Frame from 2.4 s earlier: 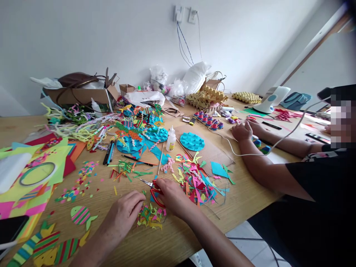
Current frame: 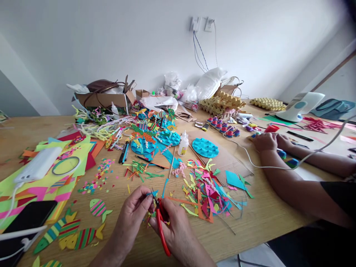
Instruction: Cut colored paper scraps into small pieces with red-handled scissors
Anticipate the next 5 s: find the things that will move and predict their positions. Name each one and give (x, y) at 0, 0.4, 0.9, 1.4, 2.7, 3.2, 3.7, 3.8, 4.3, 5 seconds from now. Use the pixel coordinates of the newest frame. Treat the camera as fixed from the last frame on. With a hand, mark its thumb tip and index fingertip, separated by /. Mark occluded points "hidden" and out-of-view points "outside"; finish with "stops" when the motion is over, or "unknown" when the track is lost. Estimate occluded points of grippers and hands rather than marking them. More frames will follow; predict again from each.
red-handled scissors: (159, 219) (160, 219) (162, 223) (161, 222) (164, 225) stops
small blue paper scrap: (154, 194) (153, 197) (151, 199) (149, 198) (153, 205) (151, 204) stops
left hand: (152, 196)/(153, 199) (152, 200)/(153, 204) (149, 199)/(150, 205) (148, 199)/(148, 200) (151, 206)/(153, 214) (149, 203)/(149, 211) (150, 201)/(150, 205) (152, 201)/(152, 204) (154, 202)/(153, 206) (151, 201)/(150, 205)
right hand: (150, 217)/(158, 220) (151, 219)/(163, 224) (152, 222)/(168, 229) (151, 221)/(167, 228) (154, 227)/(169, 232) (154, 226)/(170, 233) (154, 226)/(163, 231) (152, 226)/(161, 230) (151, 222)/(163, 229) (152, 226)/(168, 232)

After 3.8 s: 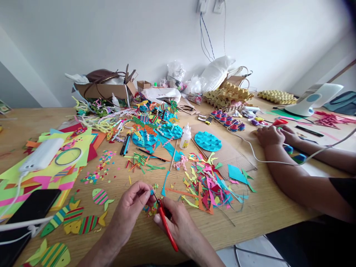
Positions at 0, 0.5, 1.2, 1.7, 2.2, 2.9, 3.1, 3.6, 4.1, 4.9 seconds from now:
red-handled scissors: (163, 215) (162, 213) (164, 214) (162, 195) (161, 192) (162, 191) (163, 191) (161, 211) stops
small blue paper scrap: (152, 192) (153, 193) (151, 193) (153, 199) (152, 201) (153, 196) (153, 195) (149, 193) stops
left hand: (152, 192)/(153, 196) (154, 193)/(154, 197) (151, 192)/(151, 196) (153, 201)/(153, 204) (151, 203)/(152, 203) (151, 198)/(150, 206) (152, 196)/(153, 203) (147, 192)/(147, 201) (149, 194)/(149, 201) (148, 192)/(147, 197)
right hand: (153, 216)/(161, 220) (151, 212)/(163, 219) (152, 216)/(168, 222) (156, 200)/(158, 202) (154, 203)/(157, 200) (158, 197)/(158, 197) (156, 196)/(158, 196) (151, 213)/(163, 215) (151, 211)/(164, 214) (149, 214)/(164, 215)

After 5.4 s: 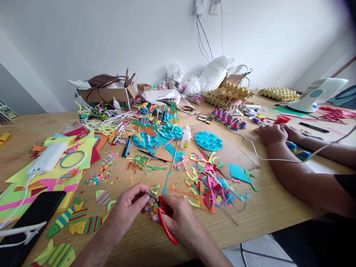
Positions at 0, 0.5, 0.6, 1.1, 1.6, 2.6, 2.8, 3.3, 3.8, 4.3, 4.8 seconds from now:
red-handled scissors: (161, 211) (162, 210) (161, 209) (164, 194) (161, 193) (156, 192) (162, 188) stops
right hand: (152, 213)/(167, 215) (154, 212)/(169, 214) (154, 212)/(169, 214) (150, 198)/(156, 196) (154, 198)/(157, 197) (153, 197)/(155, 199) (154, 196)/(155, 193) (154, 197)/(155, 195) (150, 196)/(152, 192) (149, 196)/(153, 191) (153, 193)/(155, 193)

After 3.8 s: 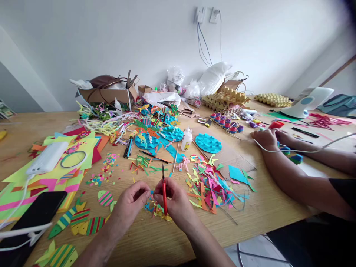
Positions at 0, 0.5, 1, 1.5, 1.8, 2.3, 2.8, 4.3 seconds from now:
red-handled scissors: (164, 190) (164, 189) (164, 191) (162, 212) (161, 211) (162, 210) (163, 210) (175, 209)
left hand: (150, 191)/(150, 198) (152, 192)/(152, 196) (154, 196)/(156, 200) (149, 193)/(151, 197) (149, 193)/(151, 197) (148, 194)/(151, 198) (148, 195)/(148, 201) (113, 178)/(116, 181)
right hand: (155, 196)/(157, 192) (154, 196)/(158, 191) (158, 194)/(159, 193) (156, 213)/(165, 217) (154, 211)/(165, 215) (154, 210)/(166, 216) (154, 212)/(165, 217) (174, 210)/(177, 212)

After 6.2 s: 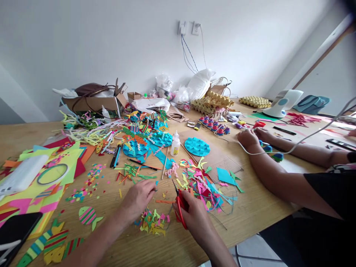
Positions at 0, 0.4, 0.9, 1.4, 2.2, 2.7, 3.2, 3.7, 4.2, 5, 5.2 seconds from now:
red-handled scissors: (179, 202) (164, 225) (162, 221) (161, 221) (160, 219) (160, 224) (159, 204) (161, 207) (156, 225) stops
long blue paper strip: (157, 183) (158, 184) (165, 191) (164, 194) (145, 203) (145, 206) (149, 212) (147, 204) (146, 202) (145, 206) (145, 206)
left hand: (152, 191)/(157, 195) (147, 187)/(143, 187) (156, 198)/(152, 196) (155, 198)/(151, 197) (147, 202)/(145, 203) (147, 206)/(145, 210) (150, 213)/(149, 217) (150, 203)/(149, 211) (145, 204)/(147, 209) stops
right hand: (176, 202)/(180, 208) (153, 224)/(164, 232) (151, 214)/(158, 223) (150, 216)/(160, 226) (149, 218)/(160, 226) (152, 226)/(162, 228) (154, 210)/(156, 211) (150, 208)/(154, 211) (147, 225)/(158, 230) (147, 226)/(163, 232) (147, 227)/(163, 233)

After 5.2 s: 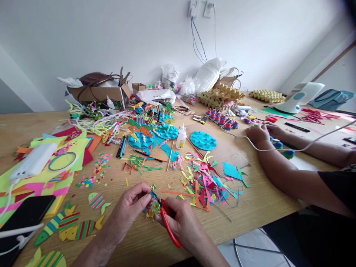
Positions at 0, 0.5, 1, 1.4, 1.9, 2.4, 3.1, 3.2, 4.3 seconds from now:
red-handled scissors: (164, 213) (164, 213) (163, 214) (163, 213) (163, 214) (162, 195) (162, 197) (167, 193) (157, 210)
long blue paper strip: (154, 195) (151, 194) (152, 195) (152, 195) (150, 194) (153, 201) (155, 203) (155, 200) (149, 192)
left hand: (152, 195)/(154, 199) (150, 195)/(151, 198) (152, 195)/(154, 200) (151, 194)/(153, 198) (150, 194)/(150, 199) (151, 205)/(152, 212) (153, 206)/(154, 213) (154, 199)/(155, 209) (150, 193)/(149, 203)
right hand: (154, 214)/(170, 221) (154, 213)/(171, 219) (152, 217)/(164, 221) (151, 217)/(167, 221) (152, 217)/(169, 222) (158, 201)/(158, 202) (159, 203)/(162, 207) (160, 200)/(162, 202) (149, 210)/(163, 214)

